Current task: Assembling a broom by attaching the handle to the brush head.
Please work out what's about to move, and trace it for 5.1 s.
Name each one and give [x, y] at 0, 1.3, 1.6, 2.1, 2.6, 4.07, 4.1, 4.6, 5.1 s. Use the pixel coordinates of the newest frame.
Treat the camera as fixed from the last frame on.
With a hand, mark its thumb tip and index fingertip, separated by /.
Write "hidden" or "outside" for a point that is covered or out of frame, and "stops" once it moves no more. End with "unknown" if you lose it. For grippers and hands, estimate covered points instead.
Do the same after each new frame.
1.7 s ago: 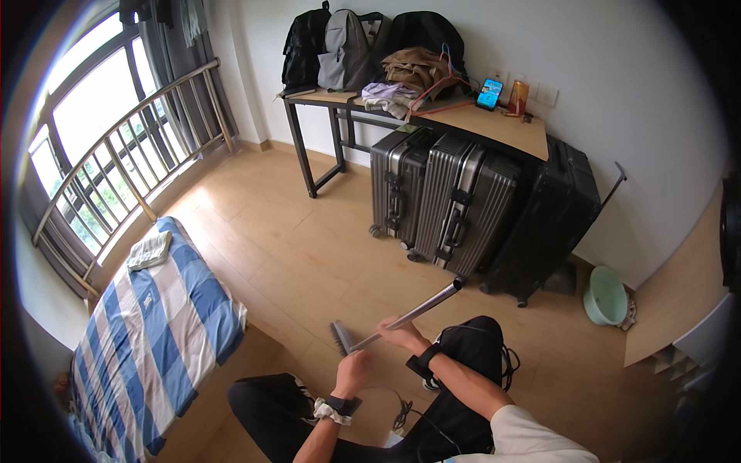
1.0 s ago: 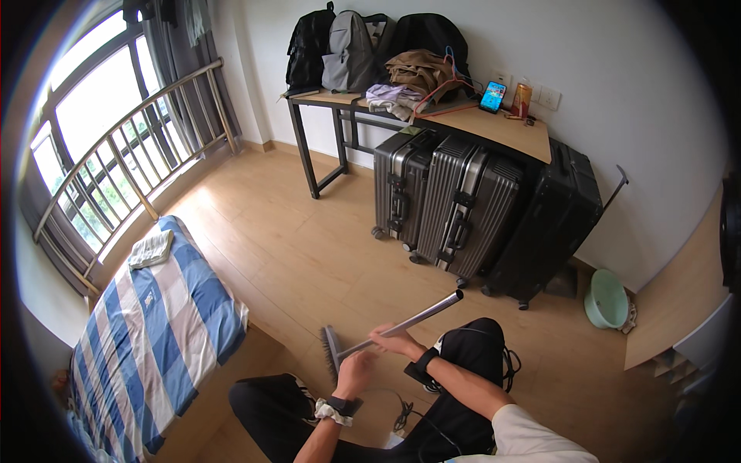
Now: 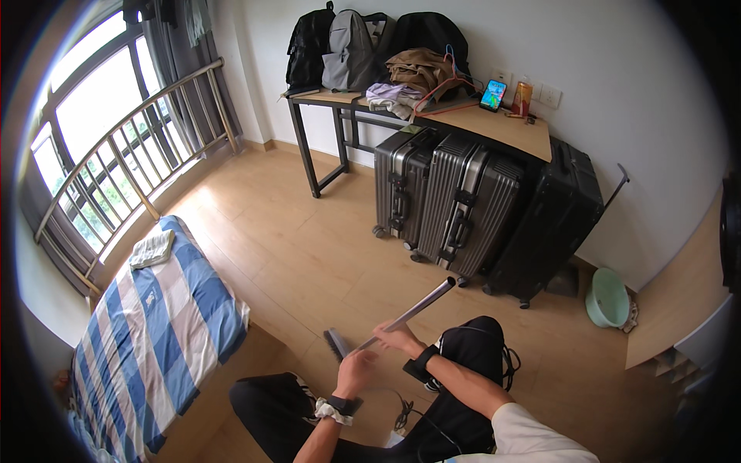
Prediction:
left hand: [367, 361]/[373, 355] [367, 362]/[373, 356] [367, 362]/[372, 353] [370, 363]/[372, 349] [374, 363]/[368, 340] stops
right hand: [374, 329]/[374, 334] [385, 318]/[387, 321] [370, 327]/[368, 331] [383, 321]/[384, 322] [368, 334]/[374, 334] [374, 333]/[376, 336] [377, 331]/[379, 334] stops

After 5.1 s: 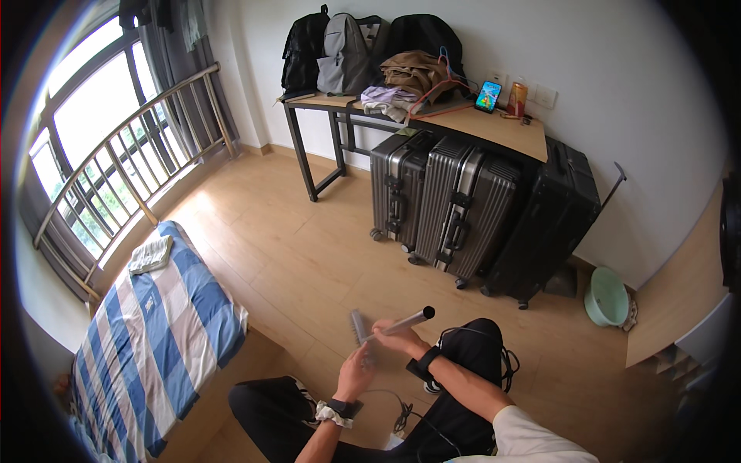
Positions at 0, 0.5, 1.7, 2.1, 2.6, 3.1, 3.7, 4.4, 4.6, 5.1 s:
gray brush broom with metal handle: [391, 328] [388, 334] [384, 343] [383, 344] [383, 344] [383, 343] [382, 344] [383, 343] [385, 340] [391, 326]
right hand: [374, 329]/[376, 333] [369, 335]/[370, 338] [366, 347]/[368, 347] [366, 348]/[369, 348] [363, 348]/[370, 347] [363, 348]/[368, 347] [365, 349]/[369, 347] [366, 348]/[370, 346] [368, 344]/[369, 344] [377, 324]/[377, 325]

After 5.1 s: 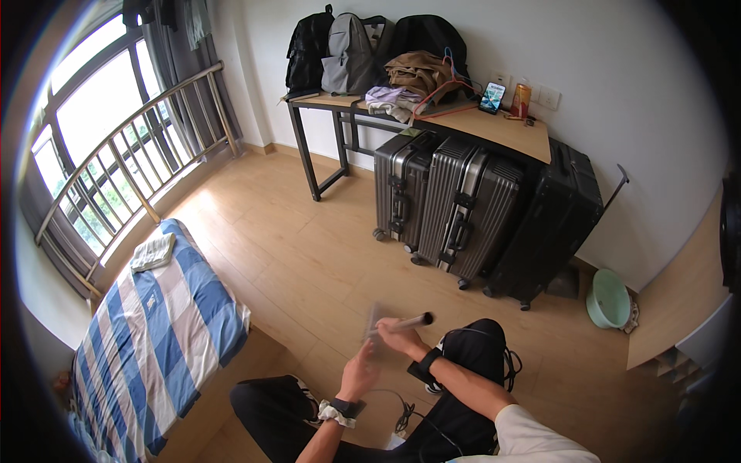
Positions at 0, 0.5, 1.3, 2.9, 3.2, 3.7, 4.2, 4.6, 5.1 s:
gray brush broom with metal handle: [394, 326] [393, 329] [392, 328] [393, 326] [395, 327] [393, 327] [378, 347] [389, 349] [413, 351]
left hand: [376, 366]/[369, 339] [377, 369]/[371, 342] [378, 369]/[371, 339] [380, 370]/[375, 338] [382, 370]/[373, 338] [380, 368]/[369, 337] [380, 365]/[361, 334] [387, 358]/[381, 360] [414, 353]/[408, 352]
right hand: [379, 325]/[379, 325] [375, 330]/[375, 331] [379, 328]/[379, 326] [380, 327]/[380, 322] [376, 328]/[374, 328] [378, 331]/[379, 329] [366, 347]/[366, 335] [387, 352]/[382, 343] [417, 347]/[423, 357]

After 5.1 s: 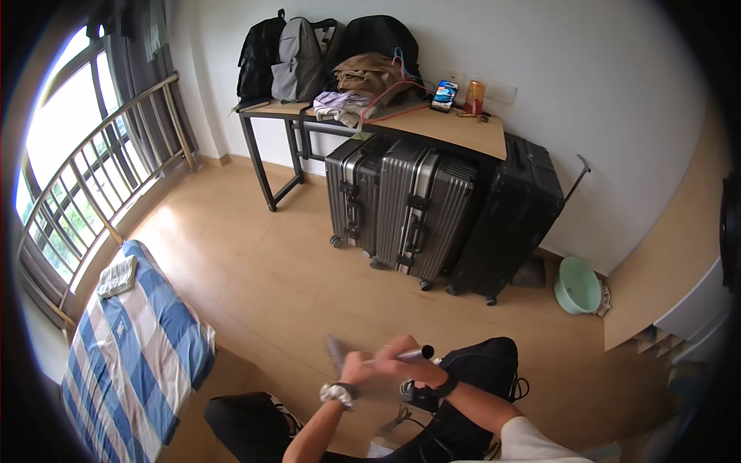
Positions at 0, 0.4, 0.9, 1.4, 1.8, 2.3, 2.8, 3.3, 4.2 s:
gray brush broom with metal handle: [376, 361] [360, 361] [342, 361] [350, 371] [341, 359] [372, 357] [336, 365] [374, 361] [351, 372]
left hand: [379, 361]/[374, 360] [360, 354]/[358, 359] [360, 349]/[358, 354] [366, 358]/[364, 361] [345, 353]/[341, 359] [391, 348]/[388, 353] [341, 359]/[339, 362] [383, 355]/[383, 358] unknown
right hand: [377, 359]/[384, 369] [362, 345]/[368, 362] [329, 355]/[347, 360] [328, 368]/[340, 377] [332, 357]/[344, 366] [351, 357]/[369, 366] [333, 356]/[348, 368] [351, 372]/[369, 374] [345, 370]/[360, 374]

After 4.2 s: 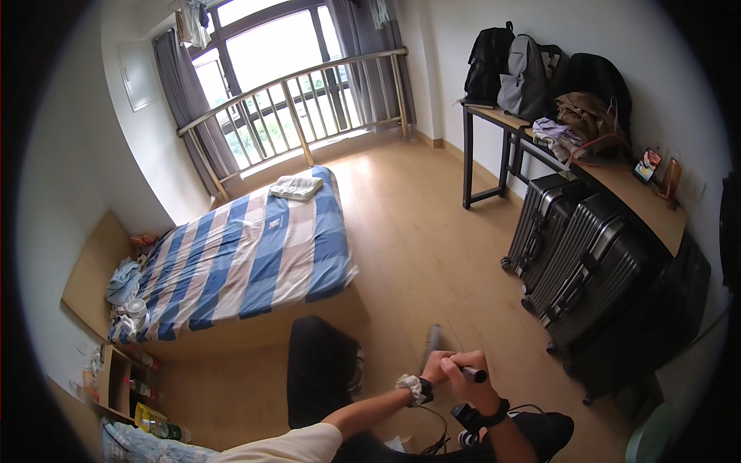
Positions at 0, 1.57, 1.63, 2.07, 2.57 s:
right hand: [447, 358]/[453, 371] [437, 368]/[445, 378] [435, 361]/[441, 375] [424, 358]/[435, 369] [448, 343]/[452, 360]

